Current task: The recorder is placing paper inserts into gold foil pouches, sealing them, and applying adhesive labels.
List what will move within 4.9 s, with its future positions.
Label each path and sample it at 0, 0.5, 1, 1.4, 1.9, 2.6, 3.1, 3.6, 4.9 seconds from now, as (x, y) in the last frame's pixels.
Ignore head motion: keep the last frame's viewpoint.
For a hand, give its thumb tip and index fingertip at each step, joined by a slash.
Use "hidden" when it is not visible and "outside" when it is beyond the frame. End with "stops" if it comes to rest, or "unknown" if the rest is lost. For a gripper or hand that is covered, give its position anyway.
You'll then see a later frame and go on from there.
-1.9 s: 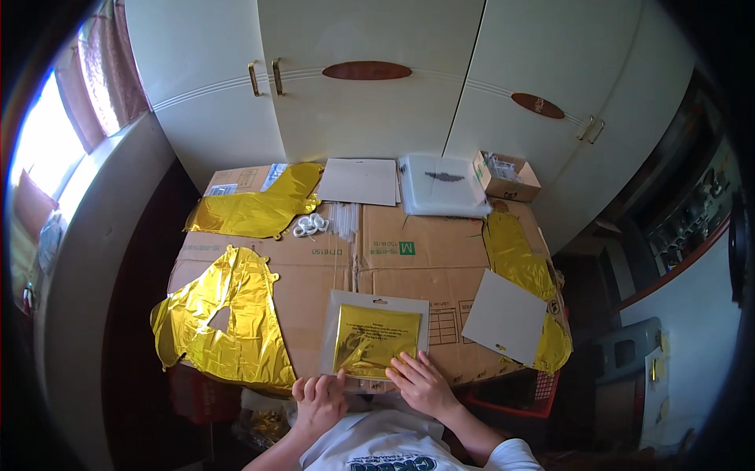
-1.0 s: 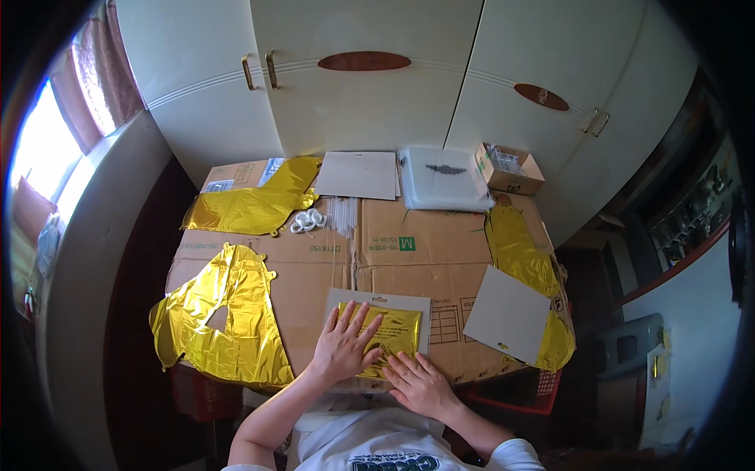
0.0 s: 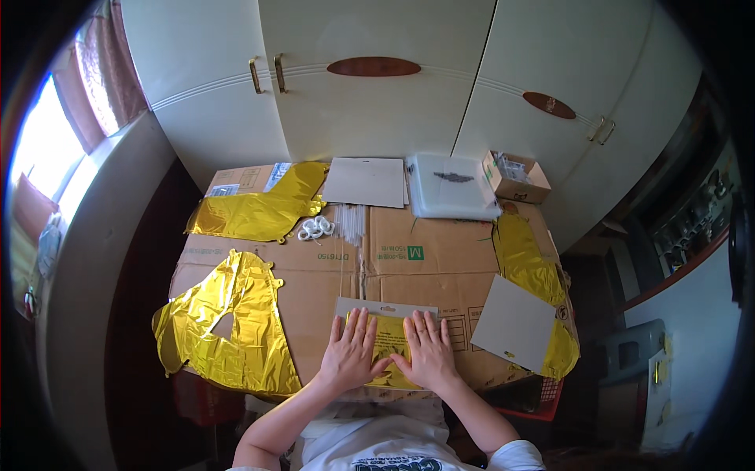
clear pouch with gold foil and backing card: (387, 344) (407, 339) (412, 336) (412, 335) (414, 329) stops
small white ribbon coil: hidden hidden hidden hidden (304, 225) (372, 368) (378, 369) (380, 366) (401, 366)
left hand: (390, 357)/(373, 318) (367, 357)/(363, 325) (328, 283)/(325, 273) (312, 233)/(309, 228) (310, 240)/(308, 235) (363, 381)/(371, 372) (372, 372)/(376, 371) (372, 368)/(376, 366) (406, 392)/(400, 375)
right hand: (393, 355)/(410, 318) (420, 345)/(437, 309) (406, 372)/(411, 335) (401, 373)/(402, 352) (400, 363)/(403, 356) (398, 366)/(402, 353) (400, 372)/(399, 353) (404, 368)/(401, 350) (409, 364)/(403, 347)

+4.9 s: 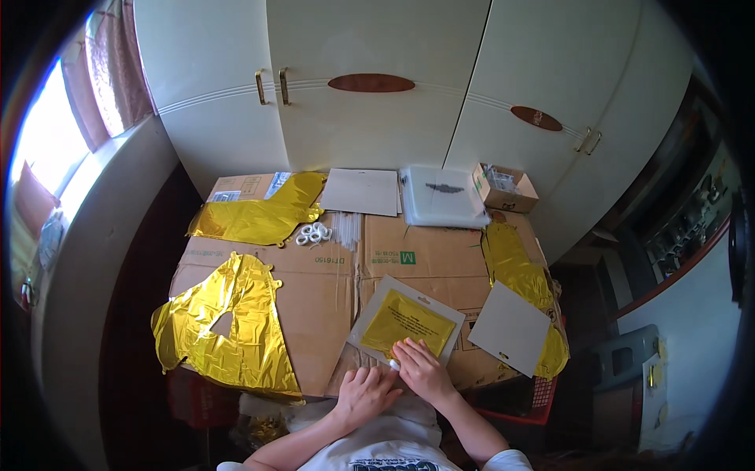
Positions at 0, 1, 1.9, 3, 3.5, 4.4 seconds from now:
left hand: (399, 391)/(393, 374) (390, 381)/(390, 362) (404, 387)/(391, 358) (399, 392)/(386, 360) (406, 398)/(392, 363) (384, 389)/(381, 359)

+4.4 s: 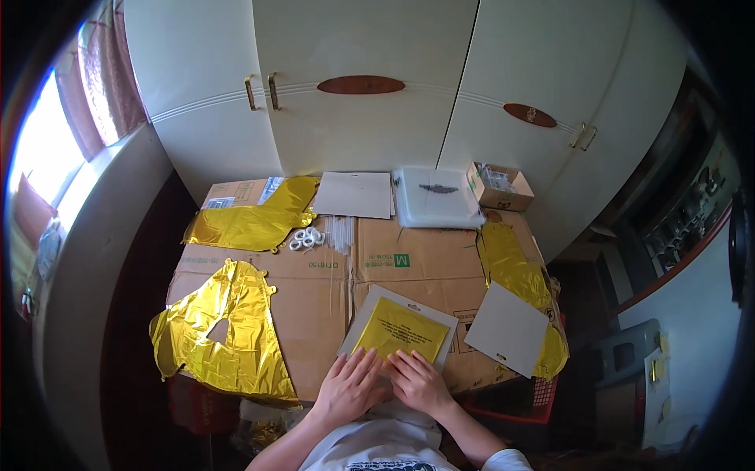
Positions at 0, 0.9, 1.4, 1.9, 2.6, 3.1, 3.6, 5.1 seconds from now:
left hand: (380, 394)/(377, 363) (397, 346)/(396, 312) (395, 338)/(392, 306) (331, 246)/(325, 245) (342, 391)/(331, 391) (344, 379)/(334, 384) (345, 366)/(338, 369) (355, 390)/(359, 382)
right hand: (393, 380)/(388, 365) (391, 363)/(416, 324) (391, 369)/(415, 324) (391, 363)/(412, 322) (375, 374)/(373, 350) (375, 371)/(374, 352) (374, 374)/(372, 352) (390, 384)/(382, 369)

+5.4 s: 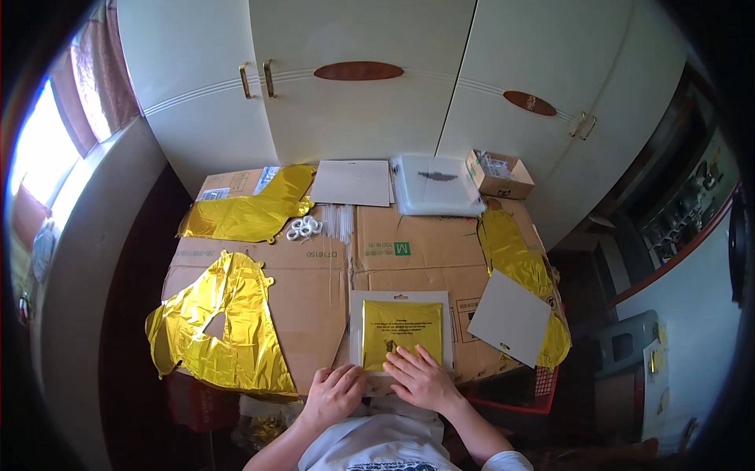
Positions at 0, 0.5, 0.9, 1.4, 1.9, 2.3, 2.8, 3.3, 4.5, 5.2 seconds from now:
clear pouch with gold foil and backing card: (401, 334) (401, 337) (402, 336) (402, 335) (401, 334) (401, 335) (398, 339) (396, 342) (410, 347) (409, 346)
left hand: (360, 388)/(363, 377) (340, 391)/(351, 381) (341, 392)/(353, 381) (339, 393)/(355, 382) (340, 394)/(354, 382) (342, 394)/(354, 380) (349, 395)/(347, 388) (349, 395)/(347, 394) (366, 400)/(370, 394) (372, 394)/(376, 391)
right hand: (394, 383)/(388, 365) (363, 393)/(364, 386) (360, 391)/(362, 389) (361, 394)/(363, 391) (358, 392)/(361, 389) (420, 394)/(422, 394) (553, 398)/(552, 394) (439, 396)/(444, 378) (450, 387)/(459, 382) (453, 384)/(459, 383)

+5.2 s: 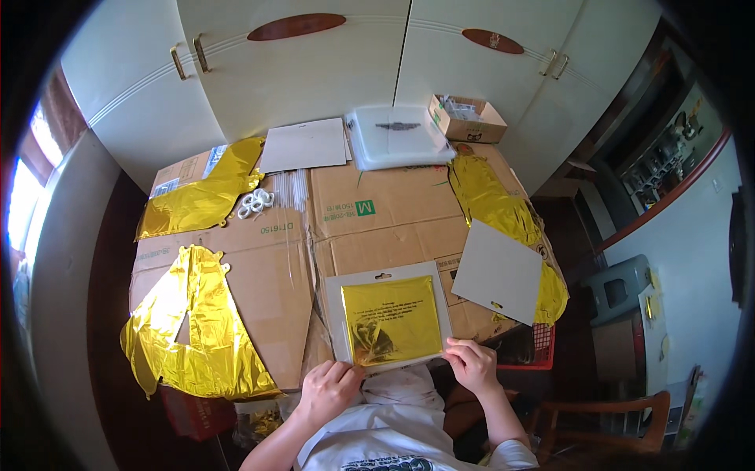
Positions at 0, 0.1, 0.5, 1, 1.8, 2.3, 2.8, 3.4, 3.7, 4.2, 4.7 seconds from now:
clear pouch with gold foil and backing card: (389, 318) (390, 318) (391, 317) (391, 318) (388, 317) (386, 312) (387, 313) (387, 313) (388, 312) (394, 333) (389, 335)
left hand: (357, 378)/(359, 373) (357, 378)/(360, 372) (355, 383)/(358, 376) (360, 370)/(358, 367) (358, 359)/(361, 342) (358, 357)/(365, 342) (355, 354)/(360, 338) (383, 395)/(373, 358) (377, 397)/(367, 357) (352, 388)/(344, 359) (342, 376)/(327, 339)
right hand: (444, 353)/(451, 352) (444, 353)/(450, 352) (445, 353)/(451, 352) (444, 350)/(452, 351) (448, 345)/(449, 331) (422, 371)/(403, 356) (452, 356)/(435, 337) (453, 358)/(436, 337) (456, 355)/(442, 334) (449, 352)/(462, 335) (433, 361)/(434, 357)

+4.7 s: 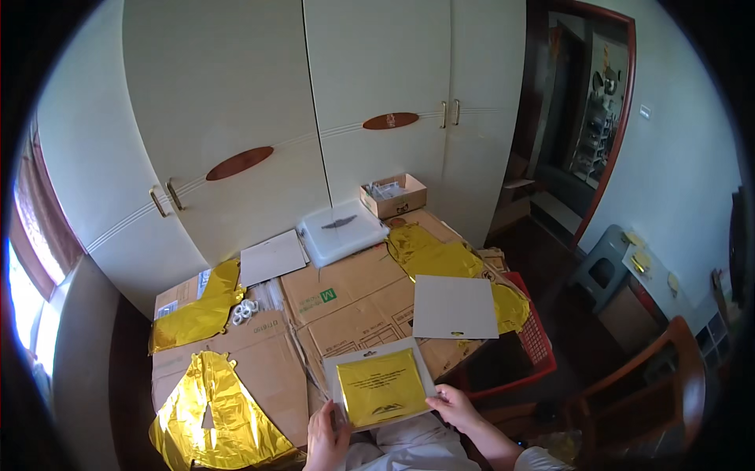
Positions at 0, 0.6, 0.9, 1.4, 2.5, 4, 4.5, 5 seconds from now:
clear pouch with gold foil and backing card: (380, 385) (357, 367) (356, 369) (358, 385) (344, 389) (370, 395) (362, 397) (362, 398)
left hand: (349, 426)/(328, 399) (312, 382)/(303, 367) (315, 380)/(307, 370) (309, 386)/(309, 375) (291, 395)/(293, 386) (327, 395)/(324, 386) (314, 391)/(319, 386) (314, 392)/(320, 388)
right hand: (427, 397)/(428, 394) (403, 360)/(410, 349) (401, 357)/(397, 348) (406, 351)/(397, 347) outside (402, 362)/(393, 360) (391, 368)/(383, 360) (389, 363)/(383, 357)

